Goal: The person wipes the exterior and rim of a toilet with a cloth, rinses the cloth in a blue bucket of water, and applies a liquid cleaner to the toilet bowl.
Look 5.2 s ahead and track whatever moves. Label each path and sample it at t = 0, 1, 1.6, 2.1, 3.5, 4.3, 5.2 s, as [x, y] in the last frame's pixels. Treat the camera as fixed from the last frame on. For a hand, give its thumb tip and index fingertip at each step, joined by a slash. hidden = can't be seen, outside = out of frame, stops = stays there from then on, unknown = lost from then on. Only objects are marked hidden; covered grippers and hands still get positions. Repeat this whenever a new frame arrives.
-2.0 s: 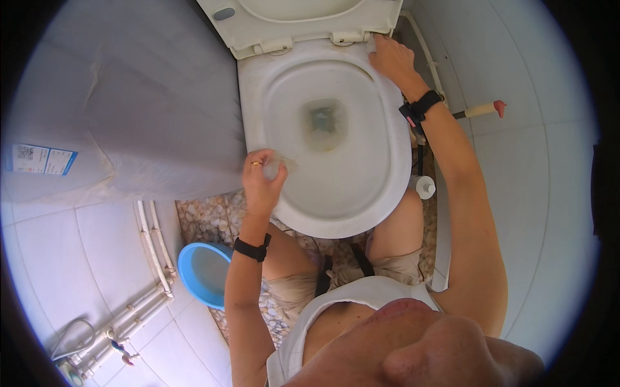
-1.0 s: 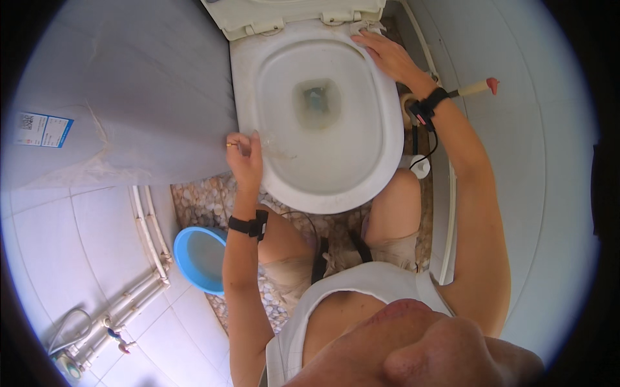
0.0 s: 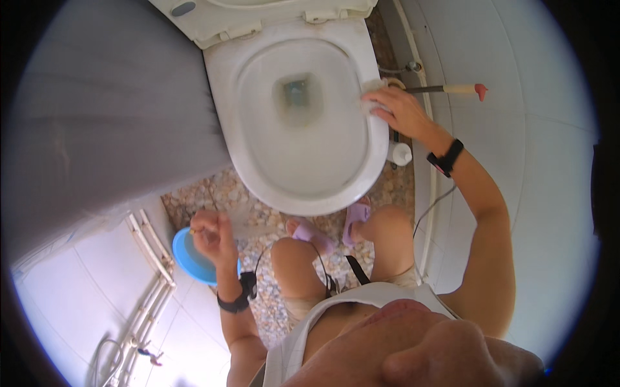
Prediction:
crumpled off-white wipe: [373, 94] [316, 213] [324, 209] [234, 148] [220, 102] [241, 113] [243, 75]
thin translucent white sheet: [247, 223] [274, 269] [285, 275] [286, 272] [299, 263] [299, 267] [294, 276]
left hand: [225, 215]/[215, 227] [249, 262]/[244, 271] [261, 268]/[259, 276] [264, 264]/[259, 271] [282, 255]/[276, 262] [287, 261]/[282, 268] [277, 265]/[272, 273]
right hand: [377, 109]/[370, 98] [325, 206]/[317, 205] [342, 204]/[333, 203] [242, 141]/[238, 136] [234, 110]/[224, 100] [243, 117]/[240, 111] [232, 71]/[247, 66]

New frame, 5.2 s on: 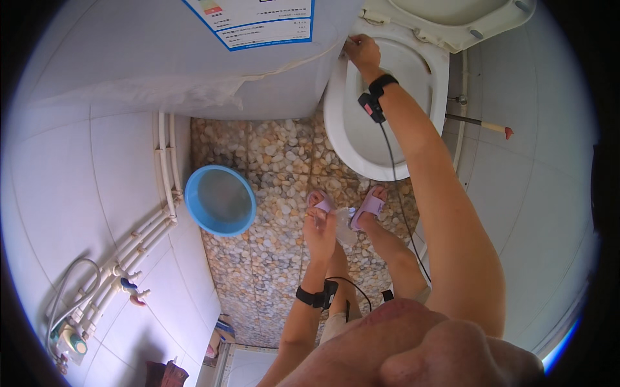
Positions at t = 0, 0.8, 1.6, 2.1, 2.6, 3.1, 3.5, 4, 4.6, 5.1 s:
crumpled off-white wipe: [346, 48] [343, 63] [345, 29] [388, 32] [408, 44] [417, 54] [411, 52] [397, 42] [426, 67] [427, 66]
thin translucent white sheet: [344, 225] [338, 221] [341, 208] [352, 212] [366, 210] [387, 208] stops
left hand: [330, 212]/[322, 219] [324, 207]/[317, 213] [323, 194]/[315, 192] [337, 197]/[329, 196] [350, 198]/[342, 196] [375, 195]/[367, 193] [378, 198]/[371, 197] [383, 198]/[375, 197] [385, 196]/[378, 194] [379, 193]/[372, 192]
right hand: [341, 41]/[351, 43] [334, 57]/[342, 55] [351, 30]/[350, 26] [396, 36]/[391, 30] [416, 55]/[412, 42] [426, 61]/[420, 48] [421, 61]/[415, 48] [410, 51]/[403, 38] [435, 75]/[432, 63] [432, 71]/[436, 62]

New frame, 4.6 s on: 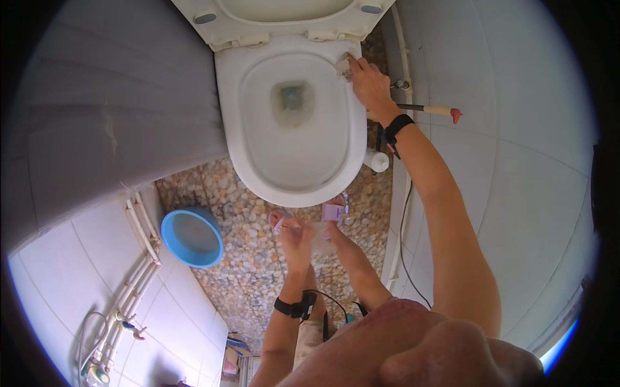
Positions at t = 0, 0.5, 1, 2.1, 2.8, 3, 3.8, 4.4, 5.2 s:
crumpled off-white wipe: [344, 66] [346, 64] [345, 58] [343, 53] [341, 60] [350, 54] [326, 56] [327, 50] [330, 54]
thin translucent white sheet: [322, 237] [318, 238] [316, 234] [321, 235] [333, 231] [329, 227] [318, 239] [313, 235] [308, 223]
left hand: [310, 225]/[300, 226] [304, 223]/[294, 224] [302, 219]/[293, 218] [311, 220]/[302, 219] [322, 216]/[315, 214] [320, 214]/[312, 212] [307, 223]/[298, 222] [301, 219]/[293, 218] [292, 205]/[284, 202]
right hand: [356, 72]/[351, 58] [353, 68]/[358, 55] [357, 64]/[358, 48] [352, 61]/[346, 37] [359, 70]/[341, 48] [364, 66]/[355, 41] [333, 62]/[330, 45] [334, 60]/[331, 46] [328, 37]/[334, 44]

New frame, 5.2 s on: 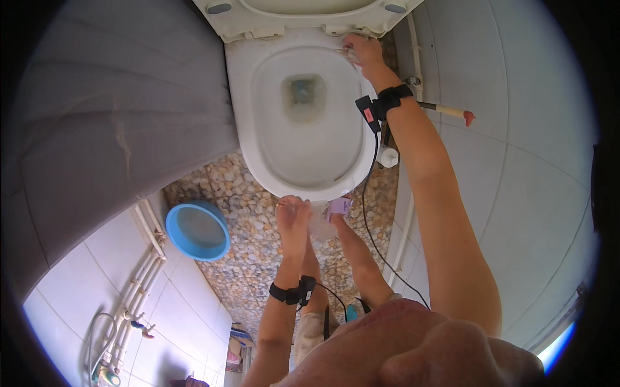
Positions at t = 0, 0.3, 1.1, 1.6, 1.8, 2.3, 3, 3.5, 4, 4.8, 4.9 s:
crumpled off-white wipe: [346, 48] [359, 41] [367, 45] [375, 42] [381, 49] [375, 32] [342, 55] [245, 58] [252, 44] stops
thin translucent white sheet: [322, 221] [333, 200] [339, 201] [344, 200] [338, 205] [340, 208] [328, 212] [297, 222] [285, 224] stops
left hand: [306, 203]/[298, 200] [316, 173]/[308, 169] [324, 177]/[316, 169] [331, 181]/[322, 175] [327, 184]/[318, 177] [328, 189]/[318, 184] [315, 191]/[305, 187] [284, 206]/[275, 202] [273, 211]/[263, 207] stops
right hand: [345, 31]/[349, 38] [351, 32]/[358, 41] [371, 30]/[380, 29] [377, 29]/[381, 30] [382, 36]/[385, 35] [370, 46]/[376, 33] [341, 54]/[339, 43] [258, 71]/[257, 54] [257, 59]/[250, 47] [244, 46]/[244, 43] [247, 58]/[241, 48]

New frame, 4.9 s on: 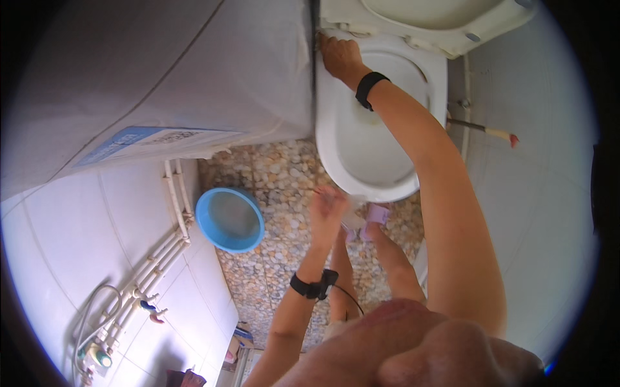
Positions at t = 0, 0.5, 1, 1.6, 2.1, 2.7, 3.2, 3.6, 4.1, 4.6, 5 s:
crumpled off-white wipe: [334, 35] [320, 45] [325, 39] [341, 37] [350, 46] [366, 45] [356, 44] [363, 48] [380, 51] [380, 53] [386, 48]
thin translucent white sheet: [354, 213] [356, 219] [364, 219] [366, 216] [384, 216] [383, 216] [383, 214] [375, 216] [378, 218] [385, 212] [397, 210]
left hand: [342, 202]/[333, 195] [349, 197]/[339, 193] [357, 198]/[348, 193] [355, 202]/[346, 198] [376, 201]/[368, 194] [376, 200]/[367, 194] [375, 198]/[367, 191] [366, 200]/[358, 195] [371, 205]/[363, 197] [378, 198]/[369, 191] [393, 187]/[385, 179]
right hand: [329, 50]/[324, 40] [332, 53]/[321, 38] [340, 51]/[330, 34] [354, 49]/[347, 31] [374, 59]/[355, 37] [377, 61]/[377, 33] [371, 69]/[360, 39] [379, 62]/[359, 36] [398, 64]/[388, 35] [391, 66]/[390, 35] [397, 60]/[391, 30]

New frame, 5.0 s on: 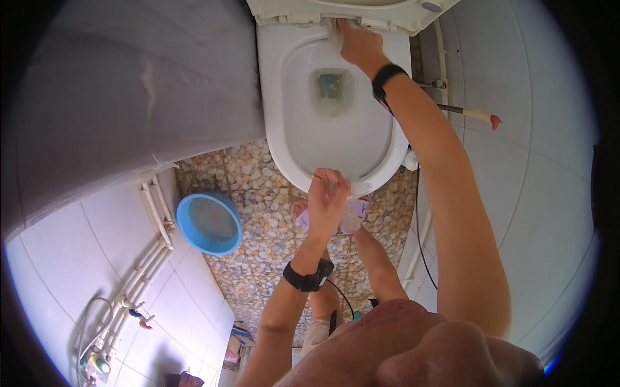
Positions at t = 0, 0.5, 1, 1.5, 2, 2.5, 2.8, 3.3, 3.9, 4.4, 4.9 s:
crumpled off-white wipe: [334, 35] [319, 33] [334, 48] [351, 36] [345, 32] [369, 47] [344, 55] [347, 41] [339, 53] [325, 36] [331, 37]
thin translucent white sheet: [353, 210] [293, 108] [298, 113] [303, 110] [301, 109] [296, 107] [294, 106] [300, 107] stops
left hand: [346, 185]/[336, 178] [294, 119]/[294, 108] [301, 130]/[302, 121] stops
right hand: [348, 46]/[338, 16] [332, 55]/[322, 26] [354, 57]/[339, 30] [367, 57]/[354, 28] [368, 54]/[352, 24] [387, 63]/[369, 37] [370, 62]/[347, 34] [367, 50]/[344, 25] [355, 54]/[335, 27] [337, 48]/[324, 23] [351, 54]/[331, 28]

